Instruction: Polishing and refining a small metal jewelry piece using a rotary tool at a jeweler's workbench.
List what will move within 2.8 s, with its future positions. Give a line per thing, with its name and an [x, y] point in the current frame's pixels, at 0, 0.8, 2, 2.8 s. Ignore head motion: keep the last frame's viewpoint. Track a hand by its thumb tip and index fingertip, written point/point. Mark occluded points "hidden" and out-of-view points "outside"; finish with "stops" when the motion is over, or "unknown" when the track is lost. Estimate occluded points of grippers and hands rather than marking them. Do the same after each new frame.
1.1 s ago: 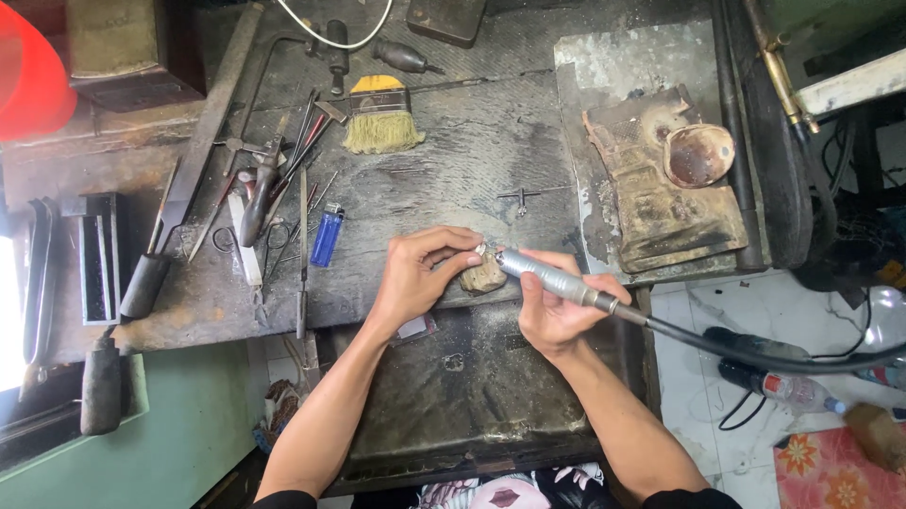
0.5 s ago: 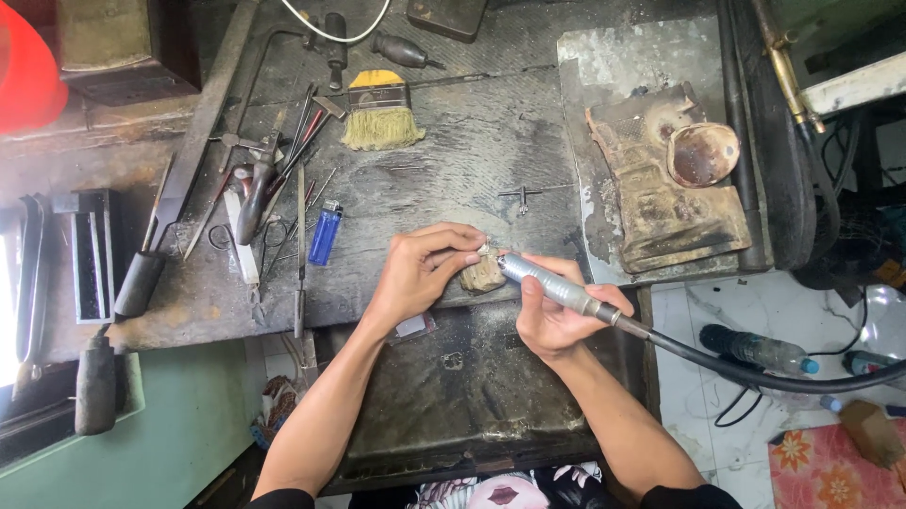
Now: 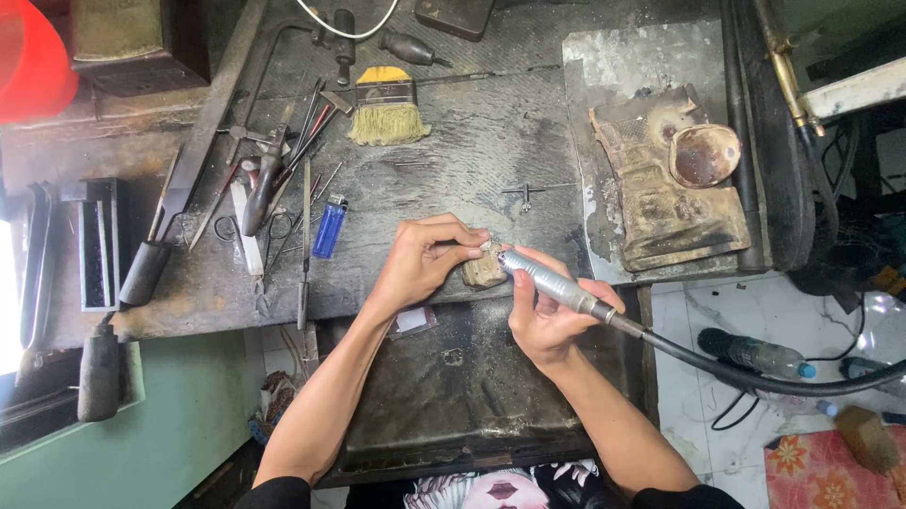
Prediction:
right hand: [513, 267]/[579, 277] [511, 264]/[573, 274] [510, 263]/[571, 262] [506, 262]/[566, 259]

